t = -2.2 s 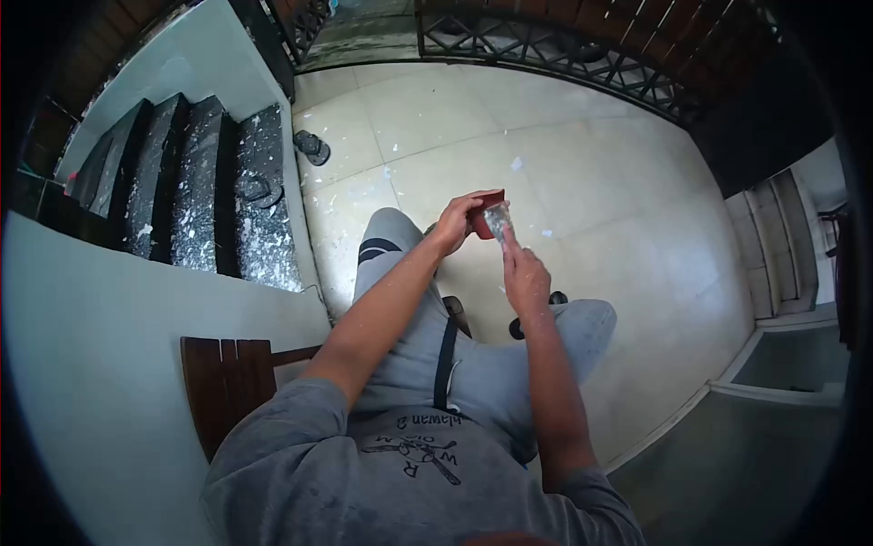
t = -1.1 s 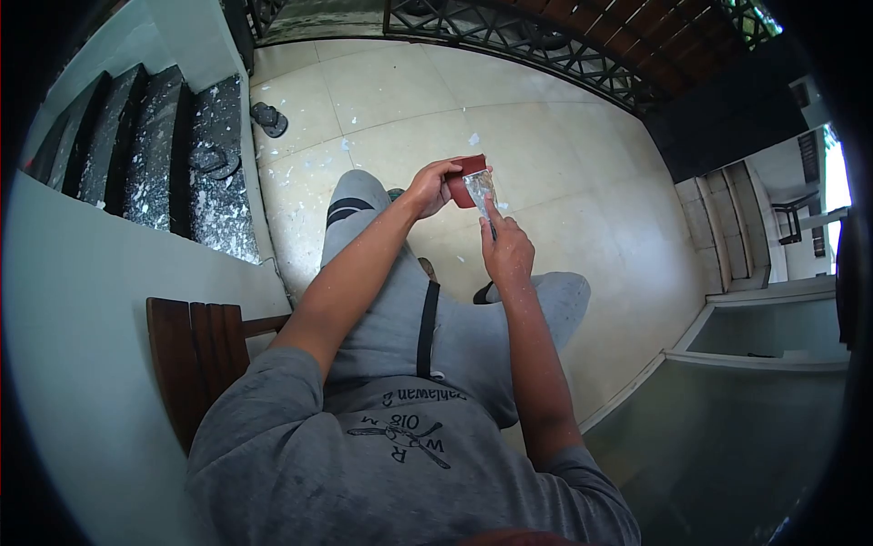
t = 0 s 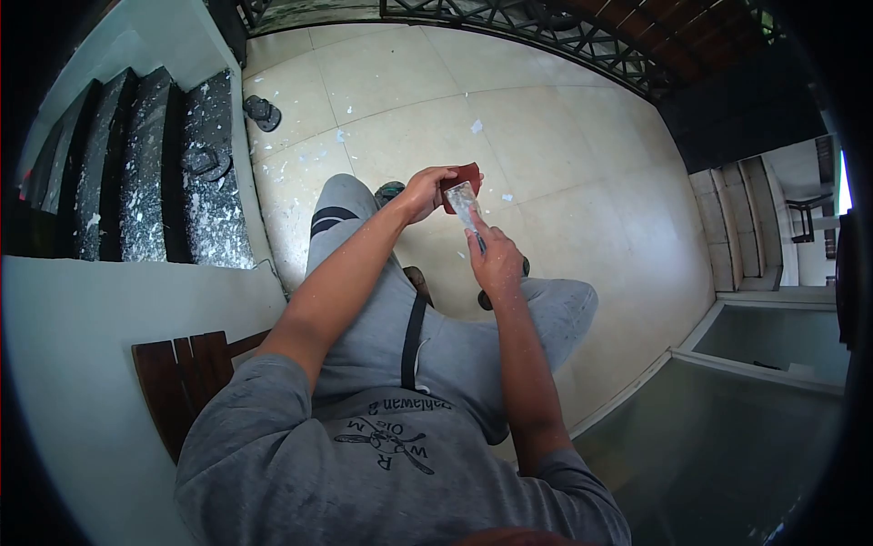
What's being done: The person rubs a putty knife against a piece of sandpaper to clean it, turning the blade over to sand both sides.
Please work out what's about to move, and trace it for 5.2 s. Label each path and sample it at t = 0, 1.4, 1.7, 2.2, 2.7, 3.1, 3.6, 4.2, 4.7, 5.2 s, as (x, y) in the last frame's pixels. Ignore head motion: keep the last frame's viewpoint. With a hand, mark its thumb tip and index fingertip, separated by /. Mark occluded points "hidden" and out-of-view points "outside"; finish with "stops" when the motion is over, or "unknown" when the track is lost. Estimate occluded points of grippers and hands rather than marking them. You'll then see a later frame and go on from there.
left hand: (454, 172)/(472, 171) (457, 170)/(473, 170) (455, 167)/(471, 167) (454, 164)/(472, 166) (451, 159)/(474, 157) (452, 158)/(473, 155) (451, 158)/(471, 155) (449, 158)/(472, 156) (457, 161)/(478, 165) (465, 164)/(490, 170)

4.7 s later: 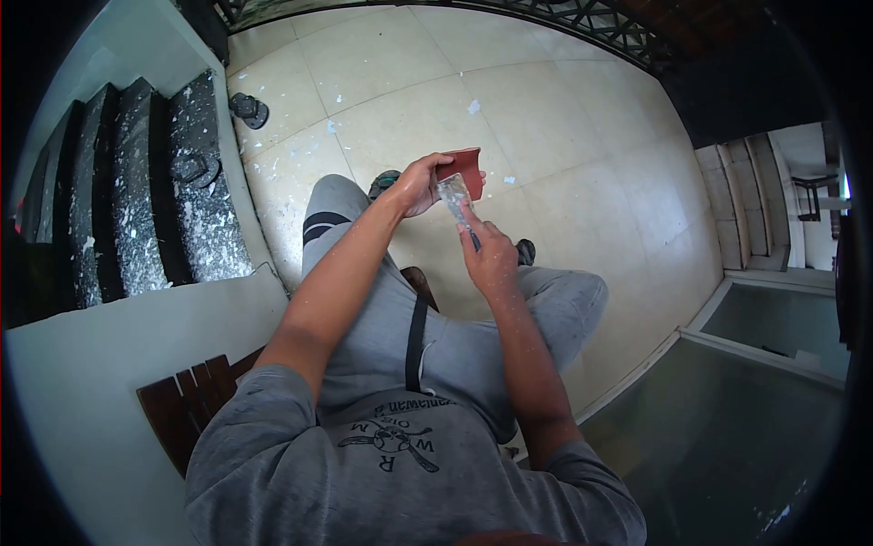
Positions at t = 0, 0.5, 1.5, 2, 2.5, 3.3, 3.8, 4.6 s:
paint-stained metal putty knife: (460, 206) (474, 204) (485, 198) (479, 196) (473, 202) (490, 200) (481, 200) (476, 202)
reddish-brown sandpaper piece: (462, 172) (459, 184) (463, 183) stops
left hand: (452, 156)/(475, 158) (461, 160)/(489, 164) (455, 156)/(484, 161) (453, 155)/(483, 161) (462, 160)/(487, 164) stops
right hand: (463, 230)/(466, 203) (475, 222)/(479, 199) (483, 216)/(489, 192) (476, 216)/(481, 189) (474, 223)/(478, 196) (485, 218)/(492, 192) (476, 216)/(483, 193) (484, 216)/(489, 193)

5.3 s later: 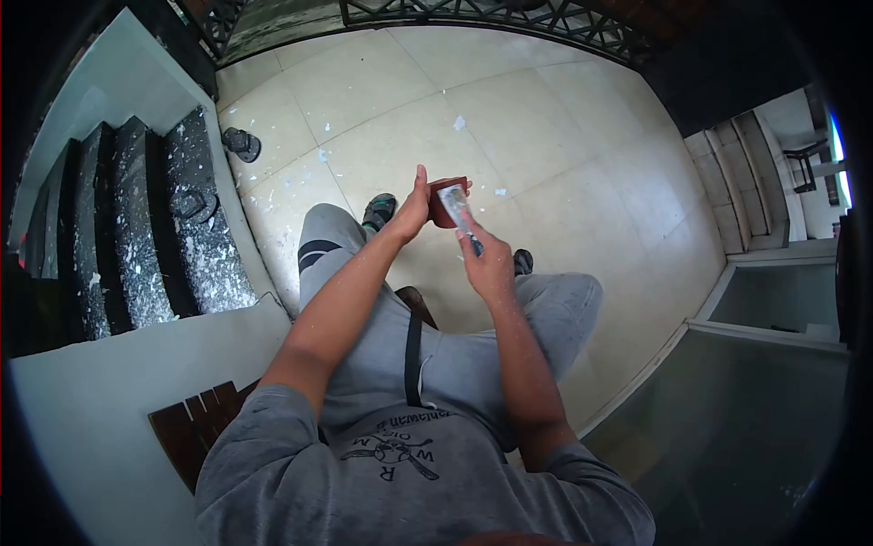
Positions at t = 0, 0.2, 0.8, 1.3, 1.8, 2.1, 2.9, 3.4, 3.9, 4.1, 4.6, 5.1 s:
paint-stained metal putty knife: (461, 217) (456, 217) (473, 213) (493, 209) (459, 206) (463, 210) (472, 210) stops
left hand: (419, 161)/(465, 180) (420, 163)/(465, 179) (421, 170)/(458, 188) (446, 178)/(464, 186) (433, 168)/(461, 174) (440, 198)/(459, 189) (441, 198)/(463, 186) (434, 169)/(460, 177) (435, 175)/(459, 175) stops
right hand: (459, 234)/(464, 211) (458, 233)/(464, 210) (470, 228)/(474, 210) (484, 220)/(502, 197) (465, 229)/(466, 202) (467, 230)/(467, 209) (477, 227)/(476, 206) (468, 231)/(466, 210) (473, 226)/(473, 207) (470, 229)/(469, 208) (466, 234)/(465, 211) (471, 229)/(471, 207)

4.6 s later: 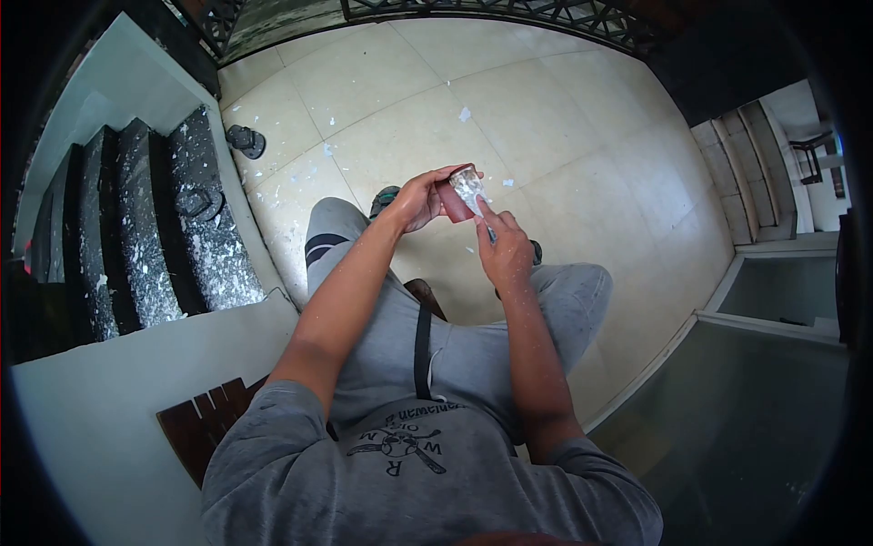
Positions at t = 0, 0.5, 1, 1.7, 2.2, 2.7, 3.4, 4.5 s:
left hand: (448, 169)/(472, 168) (447, 170)/(470, 166) (445, 168)/(470, 164) (438, 154)/(471, 166) stops

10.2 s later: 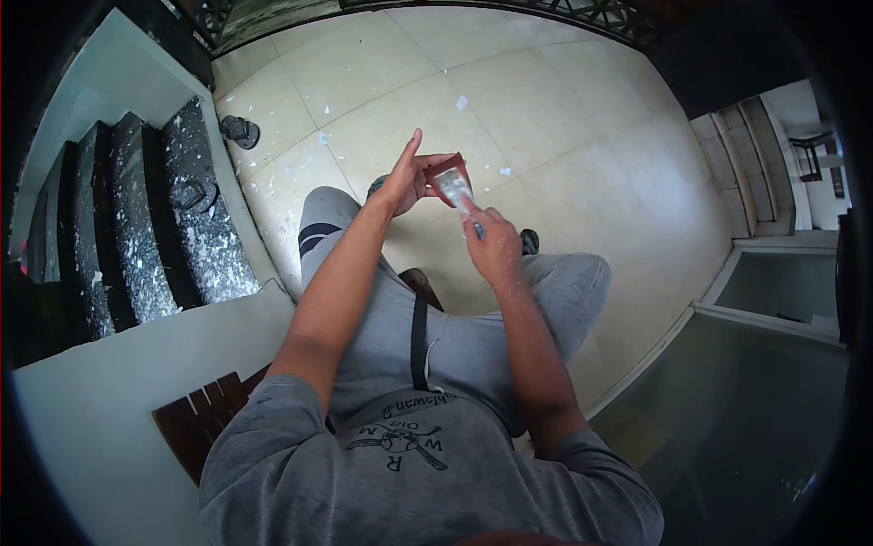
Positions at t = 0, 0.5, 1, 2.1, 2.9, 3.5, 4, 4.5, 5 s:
paint-stained metal putty knife: (462, 199) (466, 196) (462, 197) (525, 185) (481, 202) (461, 194) (466, 201) (479, 194) (473, 210)
reddish-brown sandpaper piece: (447, 177) (446, 179) (447, 179) (453, 167) (490, 175) (465, 156) (451, 147) (466, 151) (469, 158)
left hand: (417, 129)/(459, 159) (416, 128)/(459, 158) (414, 127)/(461, 160) (431, 151)/(444, 151) (456, 169)/(464, 163) (445, 154)/(447, 153) (406, 127)/(437, 147) (435, 162)/(448, 153) (434, 172)/(452, 160)
right hand: (475, 215)/(476, 196) (470, 214)/(470, 193) (477, 214)/(477, 193) (524, 196)/(530, 183) (497, 206)/(469, 210) (474, 196)/(437, 198) (477, 208)/(432, 209) (486, 206)/(437, 204) (471, 232)/(454, 200)

